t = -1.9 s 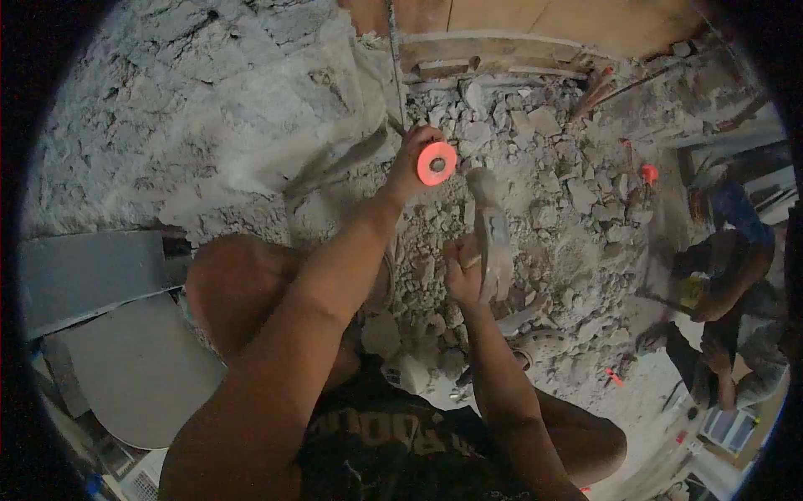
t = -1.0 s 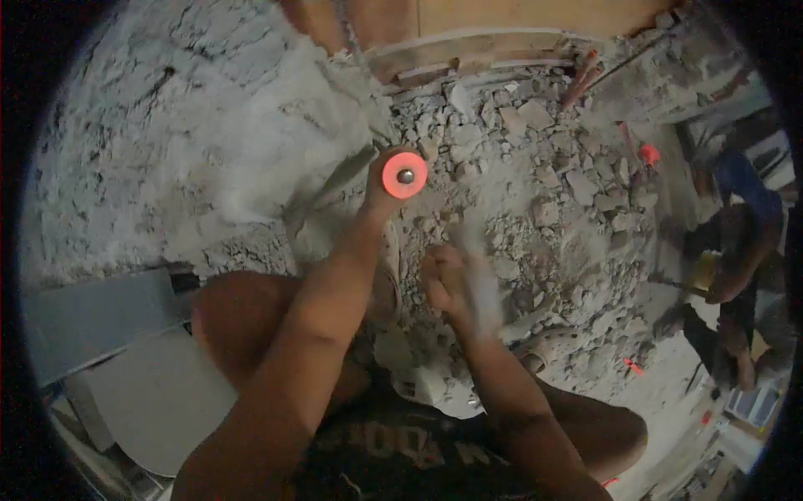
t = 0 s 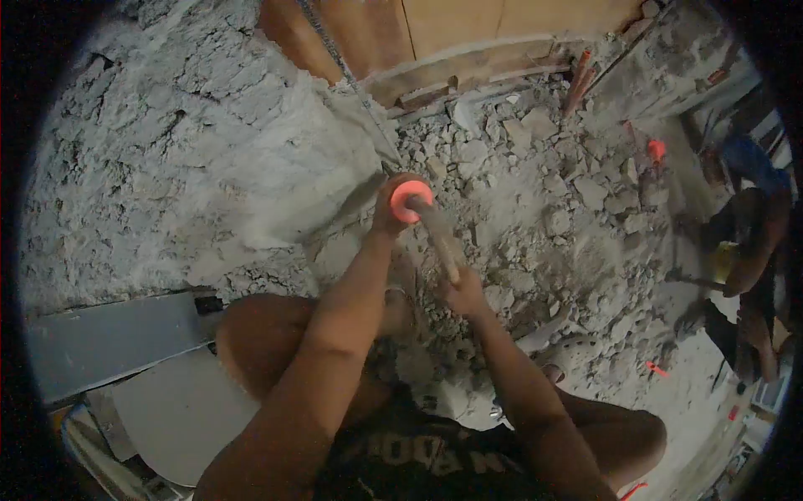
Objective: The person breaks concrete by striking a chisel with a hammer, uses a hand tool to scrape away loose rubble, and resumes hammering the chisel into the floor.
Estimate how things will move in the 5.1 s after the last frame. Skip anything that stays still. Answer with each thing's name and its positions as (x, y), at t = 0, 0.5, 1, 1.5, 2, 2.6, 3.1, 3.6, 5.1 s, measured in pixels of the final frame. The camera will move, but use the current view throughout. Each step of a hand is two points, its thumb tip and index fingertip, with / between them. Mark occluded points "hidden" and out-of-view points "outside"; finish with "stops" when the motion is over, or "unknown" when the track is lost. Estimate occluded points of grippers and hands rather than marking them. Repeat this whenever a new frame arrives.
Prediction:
chisel with orange hand guard: (406, 198) (407, 201) (407, 200) (413, 200) (412, 172) (418, 197) (404, 199) (399, 163) (433, 123)
claw hammer with wooden handle: (443, 248) (441, 254) (445, 263) (507, 222) (497, 224) (523, 229) (522, 230) (504, 232) (485, 238)
left hand: (418, 194)/(421, 182) (424, 202)/(420, 182) (421, 203)/(422, 187) (417, 212)/(426, 185) (415, 205)/(417, 194) (426, 195)/(423, 184) (395, 210)/(401, 194) (409, 150)/(394, 139) (449, 129)/(443, 119)
right hand: (447, 274)/(452, 274) (443, 276)/(444, 276) (447, 280)/(451, 273) (499, 249)/(503, 246) (486, 253)/(486, 258) (511, 260)/(511, 263) (503, 256)/(503, 264) (490, 257)/(492, 262) (474, 259)/(478, 274)

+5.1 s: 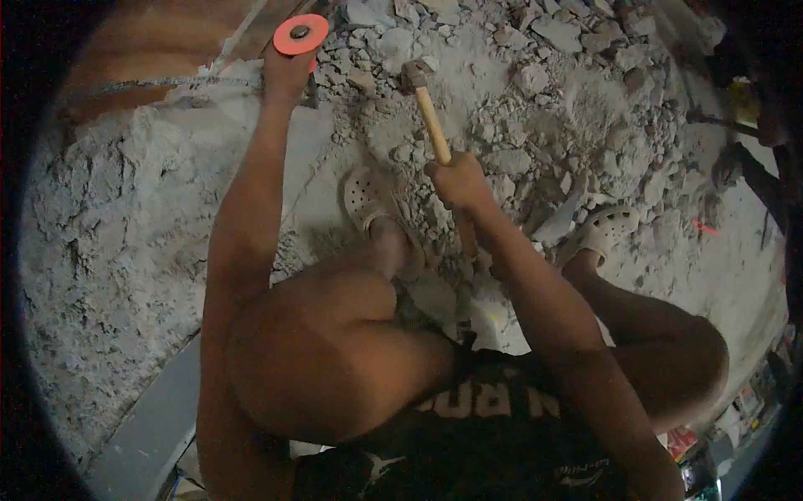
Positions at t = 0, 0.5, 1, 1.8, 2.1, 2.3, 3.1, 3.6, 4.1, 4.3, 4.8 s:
chisel with orange hand guard: (302, 43) (286, 61) (277, 49) (293, 54) (307, 57) (308, 56) (302, 62) (302, 65) (303, 65) (310, 63) (314, 62)
claw hammer with wooden handle: (434, 132) (410, 69) hidden outside outside hidden (378, 79) (360, 90) (367, 98) outside (386, 51)
left hand: (322, 38)/(313, 32) (301, 55)/(289, 52) (300, 36)/(294, 26) (311, 48)/(299, 35) (326, 53)/(317, 38) (324, 53)/(314, 38) (323, 52)/(314, 38) (311, 55)/(316, 41) (321, 60)/(316, 43) (327, 58)/(321, 45) (334, 65)/(325, 49)
right hand: (431, 163)/(445, 178) (401, 120)/(424, 121) unknown

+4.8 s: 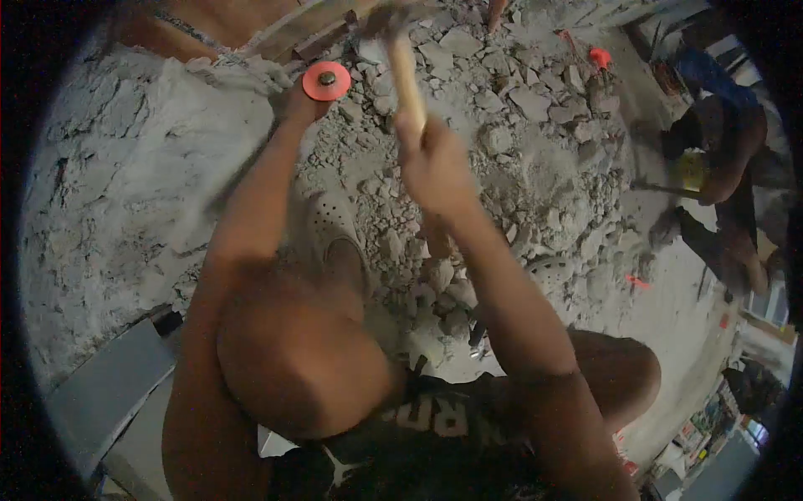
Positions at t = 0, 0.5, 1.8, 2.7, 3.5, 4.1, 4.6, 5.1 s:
chisel with orange hand guard: (324, 83) (324, 84) (375, 167) (352, 129) (345, 109) (344, 96) (362, 77) (346, 77)
claw hammer with wooden handle: (409, 95) (399, 140) (455, 123) (424, 118) (389, 59) (370, 48) (432, 86) (571, 30)
left hand: (339, 91)/(337, 74) (337, 84)/(332, 67) (383, 178)/(391, 163) (368, 137)/(363, 111) (362, 109)/(351, 90) (361, 95)/(351, 80) (376, 83)/(366, 67) (363, 77)/(349, 62)
right hand: (401, 120)/(412, 136) (389, 157)/(402, 168) (448, 137)/(448, 161) (419, 142)/(427, 161) (382, 116)/(385, 140) (366, 103)/(373, 127) (421, 114)/(420, 130) (460, 101)/(466, 71)

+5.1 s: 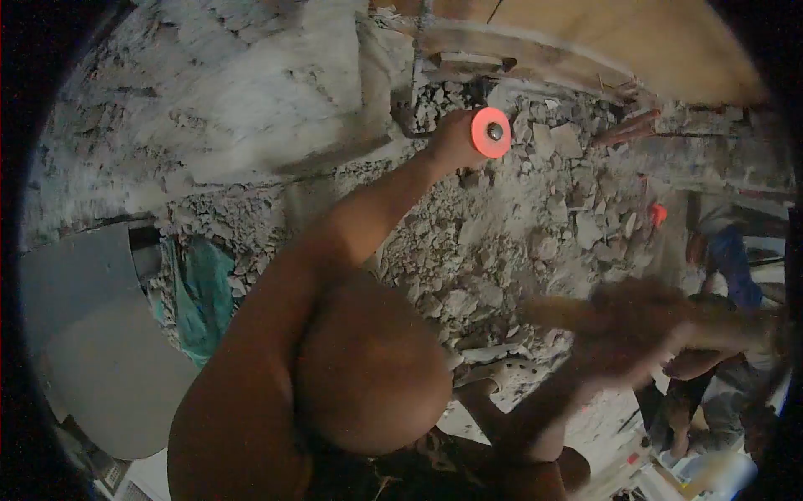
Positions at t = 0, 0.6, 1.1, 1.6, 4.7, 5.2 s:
claw hammer with wooden handle: (696, 328) (678, 294) (735, 328) (688, 287) (763, 325) (637, 218)
left hand: (497, 144)/(495, 120) (494, 141)/(490, 120) (491, 144)/(488, 119) (492, 146)/(487, 121) (491, 132)/(483, 107) (494, 133)/(484, 108)
right hand: (603, 301)/(619, 273) (622, 275)/(621, 270) (710, 316)/(713, 275) (651, 300)/(647, 278) (713, 297)/(723, 299) (584, 249)/(591, 243)

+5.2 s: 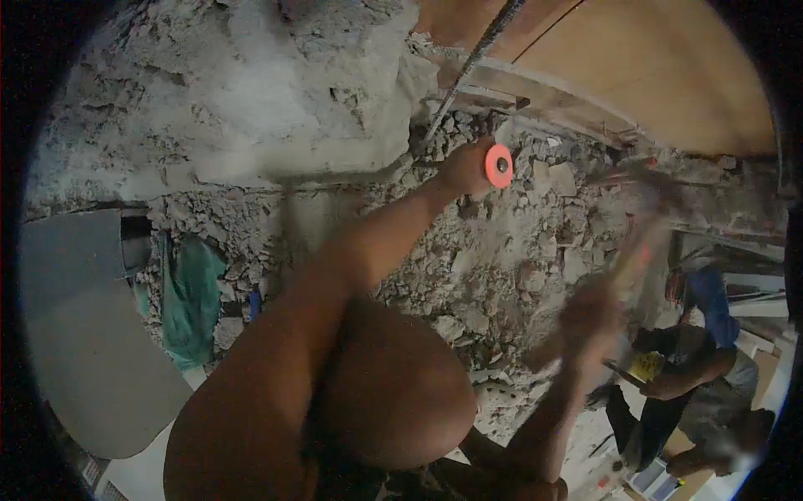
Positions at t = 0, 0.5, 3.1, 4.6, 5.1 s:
claw hammer with wooden handle: (627, 266) (536, 251) (514, 241) (534, 255) (682, 320)
left hand: (503, 173)/(497, 147) (505, 173)/(501, 146) (365, 271)/(363, 263) (367, 272)/(365, 268) (366, 264)/(367, 263)
right hand: (577, 291)/(583, 286) (520, 269)/(511, 262) (501, 252)/(491, 263) (535, 264)/(511, 277) (631, 311)/(629, 291)

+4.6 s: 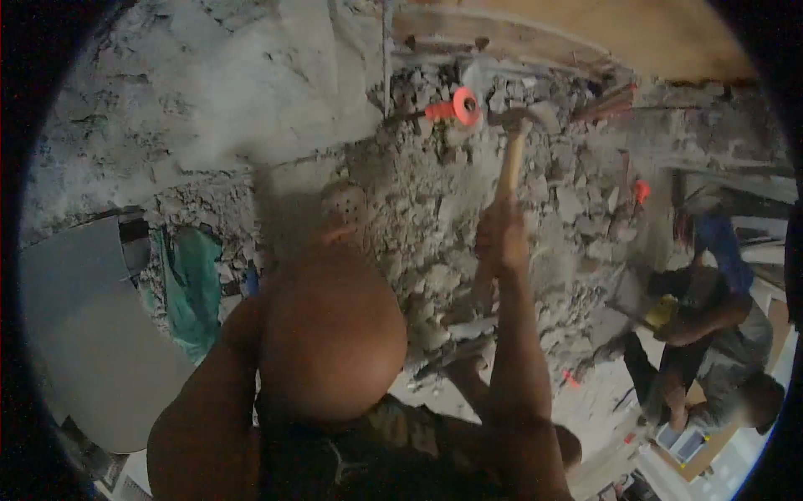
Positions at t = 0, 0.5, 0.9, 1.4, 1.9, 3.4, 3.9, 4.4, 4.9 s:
chisel with orange hand guard: (442, 111) (442, 111) (442, 111) (442, 111) (439, 110) (426, 232) (451, 173) (398, 184) (406, 181)
claw hammer with wooden handle: (508, 182) (680, 226) (652, 198) (486, 192) (475, 242) (470, 246) (469, 247) (464, 242) (465, 241)
left hand: (353, 230)/(352, 227) (352, 222)/(353, 223) (352, 227)/(351, 224) (353, 224)/(352, 222) (476, 122)/(466, 79) (436, 244)/(441, 229) (463, 188)/(466, 172) (411, 207)/(416, 187) (414, 195)/(428, 182)
right hand: (510, 190)/(488, 208) (617, 219)/(613, 201) (646, 219)/(618, 210) (486, 198)/(469, 220) (458, 274)/(464, 265) (467, 263)/(458, 275) (455, 268)/(454, 276) (447, 266)/(450, 267) (449, 260)/(449, 264)

